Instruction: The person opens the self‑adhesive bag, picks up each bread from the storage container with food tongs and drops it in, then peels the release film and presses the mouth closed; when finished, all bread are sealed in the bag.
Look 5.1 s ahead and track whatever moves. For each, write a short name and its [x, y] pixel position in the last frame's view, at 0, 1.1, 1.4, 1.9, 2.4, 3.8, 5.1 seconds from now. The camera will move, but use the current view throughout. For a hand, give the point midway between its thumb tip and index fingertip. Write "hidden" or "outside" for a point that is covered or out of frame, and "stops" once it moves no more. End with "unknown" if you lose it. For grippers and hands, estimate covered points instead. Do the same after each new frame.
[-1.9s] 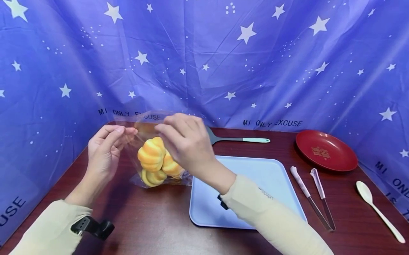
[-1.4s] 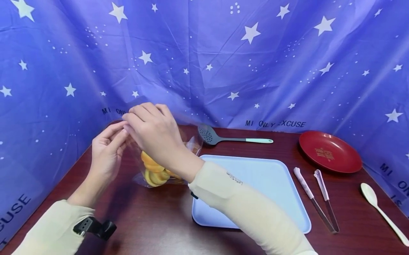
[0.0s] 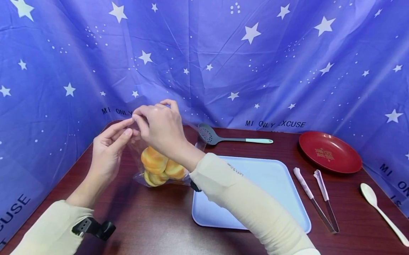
thin clear release film strip: hidden [159, 119] [154, 113] [195, 106] [266, 86] hidden hidden
left hand: [133, 125] [127, 126] [124, 126] [120, 125] [120, 125] [122, 123] [123, 122]
right hand: [136, 116] [151, 100] [173, 88] [233, 69] [289, 44] [141, 202] [154, 196]

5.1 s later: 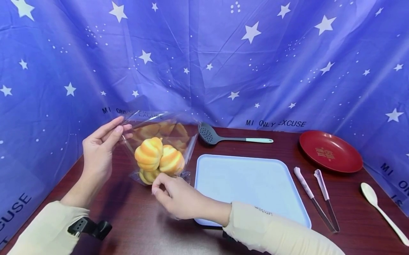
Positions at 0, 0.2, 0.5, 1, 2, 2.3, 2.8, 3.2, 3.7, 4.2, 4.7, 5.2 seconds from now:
clear plastic bag of bread rolls: [159, 151] [159, 151] [159, 150] [160, 150] [160, 150] [160, 150] [160, 149] [161, 145] [162, 141] [162, 142] [165, 146] [165, 147]
left hand: [123, 121] [124, 120] [124, 120] [125, 120] [126, 120] [126, 120] [125, 118] [126, 112] [127, 110] [126, 115] [128, 119] [127, 122]
right hand: [154, 195] [154, 195] [154, 208] [160, 217] [178, 179] [183, 168] [197, 128] [194, 129] [193, 125] [196, 127] [199, 125] [199, 125]

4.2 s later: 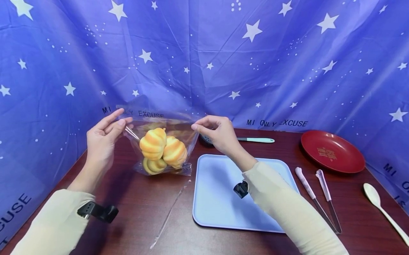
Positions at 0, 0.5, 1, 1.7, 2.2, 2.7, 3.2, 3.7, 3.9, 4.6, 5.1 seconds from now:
left hand: [125, 114] [128, 119] [126, 122] [125, 124] [128, 124] [128, 121] [130, 121] [130, 121] [131, 122] [133, 130] [134, 130]
right hand: [196, 127] [199, 125] [199, 125] [201, 129] [200, 129] [200, 128] [182, 124] [148, 132] [147, 135] [143, 136] [154, 134]

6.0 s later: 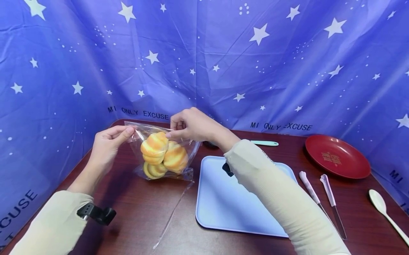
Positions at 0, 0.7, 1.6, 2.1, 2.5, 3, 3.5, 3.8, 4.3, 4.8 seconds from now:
right hand: [173, 138] [185, 138] [193, 136] [196, 129] [197, 131] [200, 131] [203, 132] [198, 136] [181, 139] [187, 141]

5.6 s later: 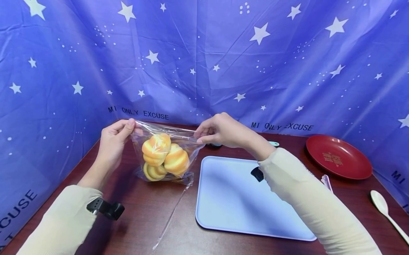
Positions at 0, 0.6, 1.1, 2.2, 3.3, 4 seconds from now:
clear plastic bag of bread rolls: [165, 152] [165, 151] [166, 152] [143, 163] [148, 182] [155, 180]
left hand: [137, 122] [136, 122] [139, 124] [110, 130] [134, 145] [140, 153]
right hand: [199, 141] [203, 135] [206, 137] [190, 148] [191, 153] [193, 152]

